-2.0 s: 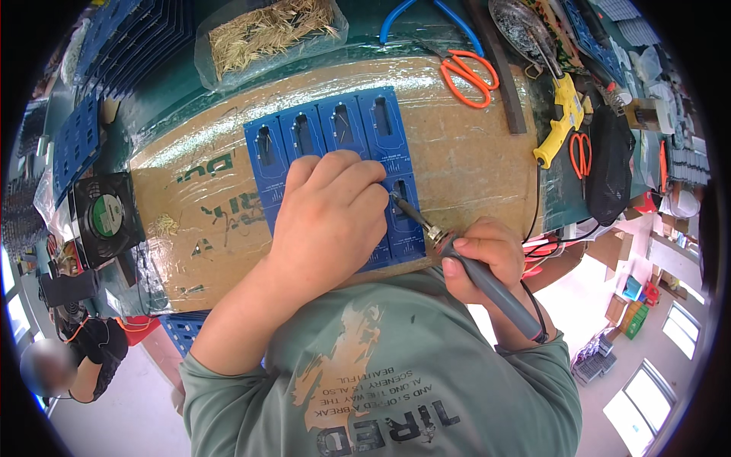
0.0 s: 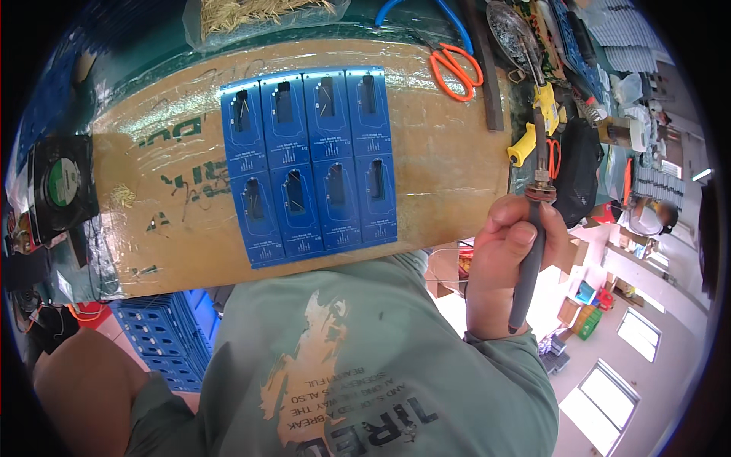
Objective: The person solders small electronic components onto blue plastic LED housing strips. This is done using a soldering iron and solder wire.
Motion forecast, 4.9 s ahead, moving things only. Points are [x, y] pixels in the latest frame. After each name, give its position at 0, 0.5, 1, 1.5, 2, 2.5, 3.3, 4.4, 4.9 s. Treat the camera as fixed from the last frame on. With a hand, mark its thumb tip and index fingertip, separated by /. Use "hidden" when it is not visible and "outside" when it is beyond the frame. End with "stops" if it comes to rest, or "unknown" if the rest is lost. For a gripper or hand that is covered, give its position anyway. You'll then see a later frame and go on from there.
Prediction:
gray soldering iron: [536, 223] [514, 229] [469, 204] [441, 146] [437, 133] [421, 144] [414, 154] [414, 169] [413, 182]
thin solder wire: hidden hidden hidden [312, 89] [317, 88] [318, 91] [315, 94] [312, 110] [314, 112]
right hand: [512, 243]/[546, 203] [489, 251]/[522, 212] [442, 218]/[477, 183] [407, 142]/[422, 119] [403, 122]/[420, 108] [383, 132]/[404, 115] [375, 142]/[397, 121] [376, 159]/[395, 139] [373, 171]/[392, 148]

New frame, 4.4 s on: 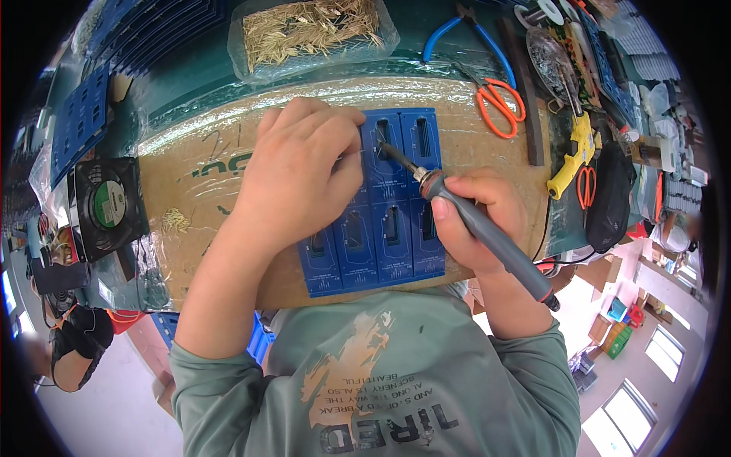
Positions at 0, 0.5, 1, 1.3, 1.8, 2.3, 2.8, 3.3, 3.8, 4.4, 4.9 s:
gray soldering iron: [465, 213] [464, 225] [459, 237] [473, 265] [470, 279] [468, 285] [462, 286] [460, 291] [459, 291] [474, 288] [463, 298]
thin solder wire: [369, 151] [371, 153] [374, 158] [376, 176] [390, 208] [387, 214] [386, 217] [385, 221] [386, 221] [353, 218] [380, 244]
left hand: [346, 157]/[345, 150] [352, 158]/[349, 152] [355, 165]/[354, 156] [352, 184]/[354, 176] [372, 214]/[377, 210] [370, 216]/[374, 214] [369, 220]/[373, 216] [369, 225]/[374, 220] [370, 220]/[375, 217] [334, 232]/[335, 222] [349, 257]/[361, 244]
right hand: [430, 201]/[449, 184] [427, 211]/[446, 193] [430, 225]/[450, 210] [450, 256]/[469, 241] [444, 268]/[465, 253] [440, 277]/[462, 260] [434, 279]/[456, 263] [433, 284]/[455, 267] [433, 283]/[454, 267] [445, 290]/[468, 270] [436, 297]/[456, 279]

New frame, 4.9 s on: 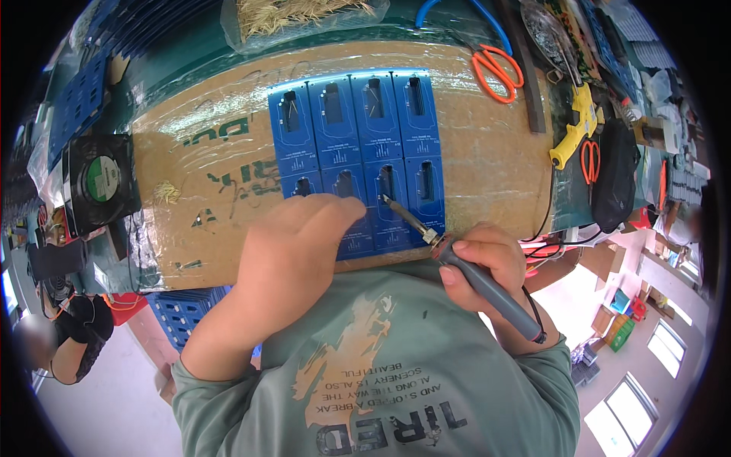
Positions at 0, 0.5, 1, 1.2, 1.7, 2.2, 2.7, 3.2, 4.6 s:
gray soldering iron: [465, 267] [461, 267] [458, 268] [453, 274] [458, 281] [454, 187] [434, 142] [430, 143] [419, 159]
thin solder wire: [372, 207] [372, 203] [373, 201] [372, 203] [371, 204] [328, 111] [327, 83] [328, 88] [324, 96]
left hand: [340, 221]/[353, 206] [351, 218]/[355, 205] [352, 213]/[355, 204] [351, 214]/[356, 205] [345, 216]/[347, 205] [303, 123]/[299, 112] [312, 90]/[305, 83] [314, 90]/[307, 82] [306, 103]/[299, 98]
right hand: [435, 268]/[457, 246] [434, 267]/[456, 244] [434, 267]/[456, 245] [430, 271]/[453, 251] [433, 279]/[458, 257] [414, 189]/[438, 158] [392, 140]/[412, 111] [389, 141]/[407, 113] [381, 155]/[399, 128]

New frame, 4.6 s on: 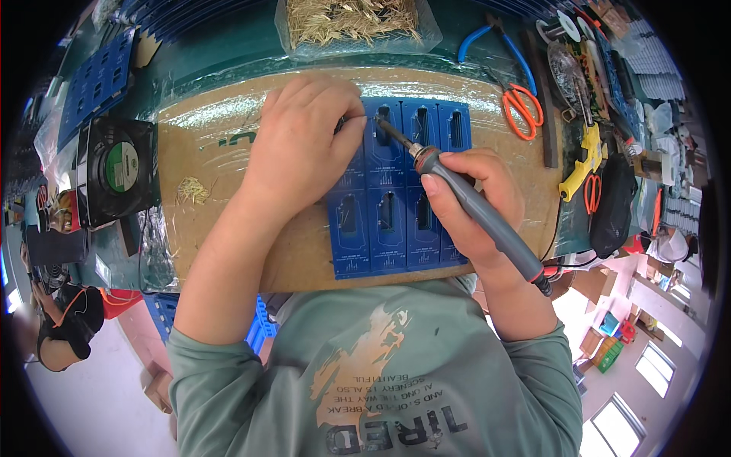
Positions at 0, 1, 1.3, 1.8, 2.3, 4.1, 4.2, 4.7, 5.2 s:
gray soldering iron: [459, 189] [453, 214] [451, 219] [468, 255] [468, 263] [464, 269] [461, 269] [459, 274] [457, 275]
thin solder wire: [371, 117] [373, 135] [373, 137] [350, 169] [369, 193] [374, 204] stops
left hand: [354, 120]/[346, 115] [357, 137]/[351, 129] [357, 138]/[353, 129] [328, 177]/[332, 160] [341, 204]/[342, 185] [351, 214]/[354, 210] stops
right hand: [424, 181]/[445, 159] [419, 204]/[443, 181] [420, 209]/[442, 188] [439, 254]/[463, 229] [442, 262]/[464, 240] [437, 268]/[459, 244] [432, 266]/[455, 249] [432, 270]/[454, 251] [428, 274]/[449, 254]

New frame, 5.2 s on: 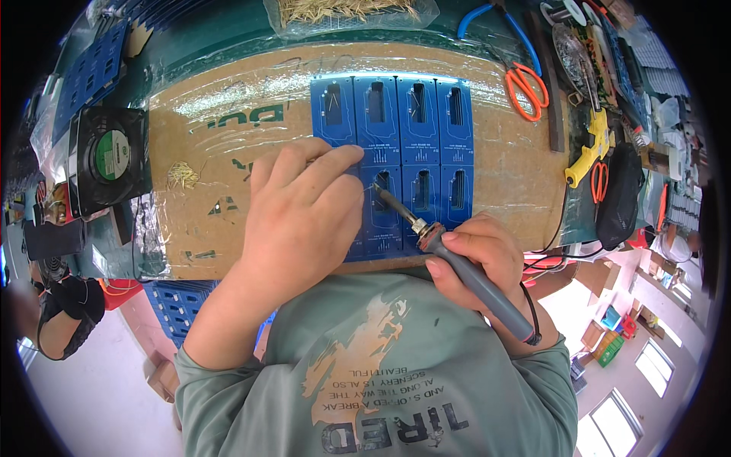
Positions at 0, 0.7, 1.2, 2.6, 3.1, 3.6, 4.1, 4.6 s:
gray soldering iron: [457, 262] [451, 277] [441, 285] [435, 257] [432, 253] [428, 259] [419, 259] [429, 252]
thin solder wire: [369, 189] [368, 207] [373, 205] [333, 177] [336, 177] [334, 183] [330, 187] [335, 178]
left hand: [348, 198]/[349, 193] [345, 215]/[349, 205] [350, 216]/[353, 205] [310, 192]/[309, 179] [314, 191]/[316, 184] [314, 193]/[316, 187] [309, 197]/[310, 190] [318, 189]/[317, 181]
right hand: [427, 259]/[448, 238] [424, 278]/[447, 257] [416, 281]/[436, 265] [405, 255]/[425, 233] [401, 250]/[419, 225] [399, 256]/[416, 234] [392, 258]/[409, 236] [401, 250]/[418, 227]

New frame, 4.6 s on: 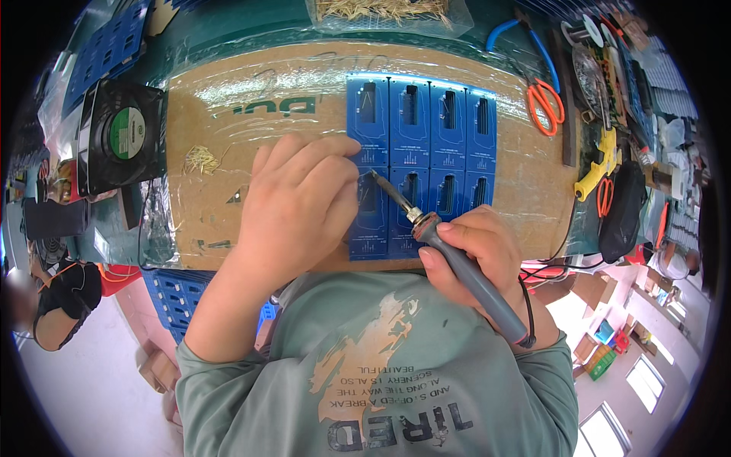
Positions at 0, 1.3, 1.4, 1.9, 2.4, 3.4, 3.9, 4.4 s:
gray soldering iron: [451, 254] [442, 262] [441, 262] [443, 277] [434, 284] [432, 285] [433, 285] [443, 280]
thin solder wire: [364, 175] [359, 186] [359, 186] [357, 202] [359, 204] stops
left hand: [345, 185]/[347, 177] [333, 196]/[339, 188] [334, 195]/[340, 189] [332, 205]/[333, 199] [336, 211]/[339, 202] [340, 212]/[342, 205] [342, 213]/[342, 205] [327, 217]/[331, 212]

